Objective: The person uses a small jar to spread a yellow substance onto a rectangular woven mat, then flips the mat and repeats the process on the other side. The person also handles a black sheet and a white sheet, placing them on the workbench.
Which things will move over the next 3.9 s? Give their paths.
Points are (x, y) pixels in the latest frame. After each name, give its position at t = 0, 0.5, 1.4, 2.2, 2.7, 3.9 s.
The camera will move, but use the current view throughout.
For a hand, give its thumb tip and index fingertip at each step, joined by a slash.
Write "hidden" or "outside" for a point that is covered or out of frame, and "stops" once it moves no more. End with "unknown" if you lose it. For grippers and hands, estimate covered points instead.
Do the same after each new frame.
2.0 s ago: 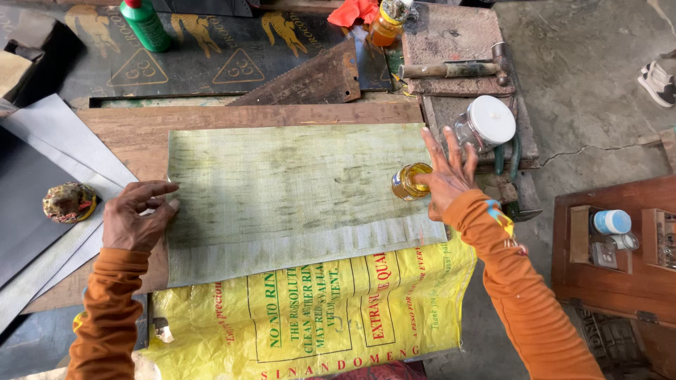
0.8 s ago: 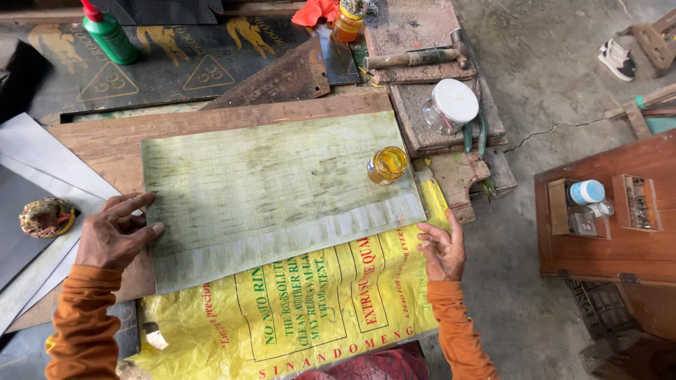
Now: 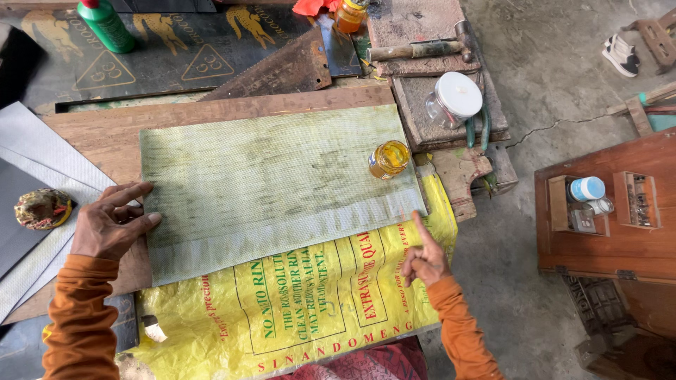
left hand: (157, 217)/(148, 186) (159, 218)/(150, 186) (160, 216)/(151, 185) (159, 216)/(149, 184) (158, 220)/(151, 187) (164, 229)/(153, 184)
right hand: (410, 263)/(418, 214) (399, 266)/(405, 217) (420, 248)/(406, 218) (420, 258)/(409, 219) (429, 183)/(407, 157) (357, 283)/(360, 229)

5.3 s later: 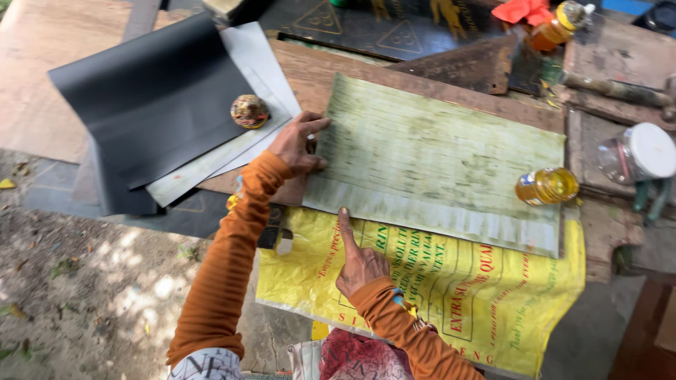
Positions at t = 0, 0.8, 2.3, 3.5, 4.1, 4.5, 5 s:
right hand: (345, 273)/(348, 208) (329, 257)/(315, 202) (589, 224)/(576, 192) (494, 288)/(506, 236) (453, 275)/(462, 223) (502, 285)/(515, 238) (534, 294)/(557, 249)

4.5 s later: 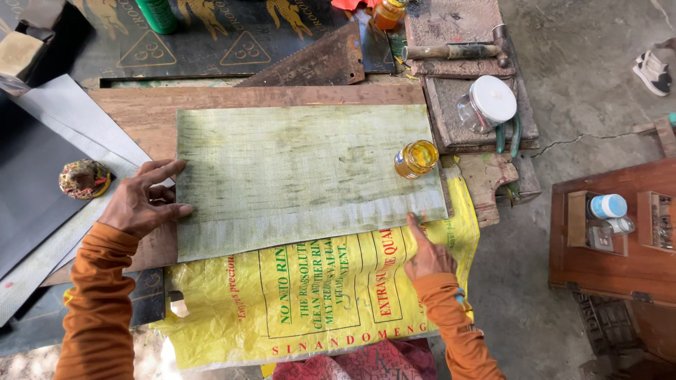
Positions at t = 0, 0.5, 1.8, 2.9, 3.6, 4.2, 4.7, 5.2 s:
left hand: (190, 212)/(184, 164) (185, 207)/(183, 163) (181, 205)/(181, 165) (175, 205)/(177, 166) (184, 201)/(184, 162) (179, 203)/(178, 162) (177, 202)/(177, 162) (174, 198)/(177, 160)
right hand: (413, 260)/(408, 214) (444, 256)/(447, 209) (461, 178)/(441, 164) (266, 295)/(249, 237) (291, 243)/(279, 246) (437, 184)/(416, 160) (460, 175)/(437, 160) (443, 246)/(444, 200)

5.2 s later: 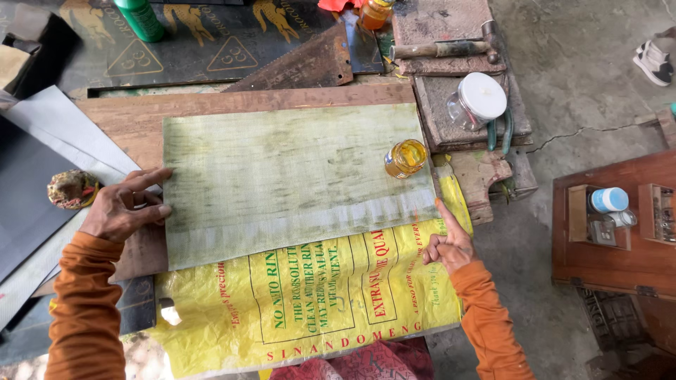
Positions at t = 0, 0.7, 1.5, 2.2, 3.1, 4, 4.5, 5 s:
right hand: (438, 251)/(438, 204) (372, 269)/(351, 224) (329, 272)/(309, 237) (428, 181)/(409, 164) (437, 247)/(433, 199) (407, 253)/(401, 204) (452, 197)/(436, 170) (425, 183)/(405, 164)

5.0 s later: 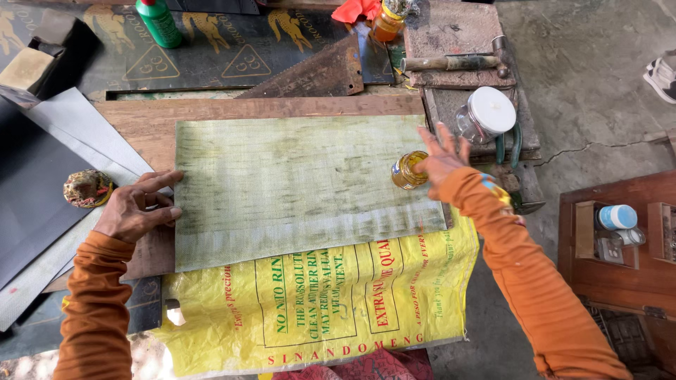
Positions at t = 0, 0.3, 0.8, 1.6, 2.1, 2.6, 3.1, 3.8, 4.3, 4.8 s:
right hand: (436, 195)/(417, 176) (461, 187)/(438, 179) (442, 255)/(438, 207) (439, 245)/(434, 207) (456, 257)/(441, 216) (443, 252)/(423, 212) (433, 251)/(406, 219) (433, 252)/(420, 210) (471, 207)/(458, 176) (437, 200)/(416, 177)

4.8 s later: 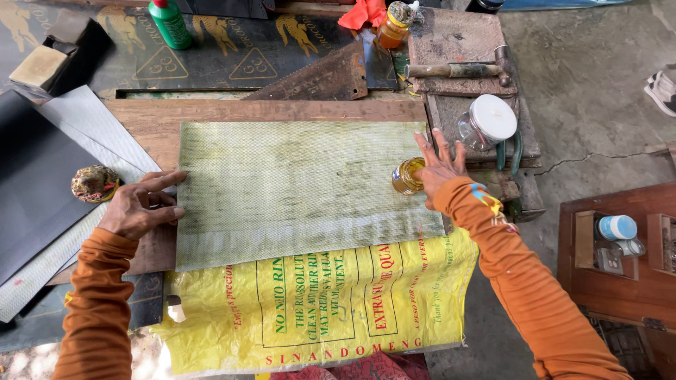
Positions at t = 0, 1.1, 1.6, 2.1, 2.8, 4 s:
right hand: (438, 206)/(418, 182) (379, 265)/(382, 218) (400, 263)/(411, 213) (373, 263)/(371, 215) (402, 262)/(377, 220) (453, 194)/(429, 181)

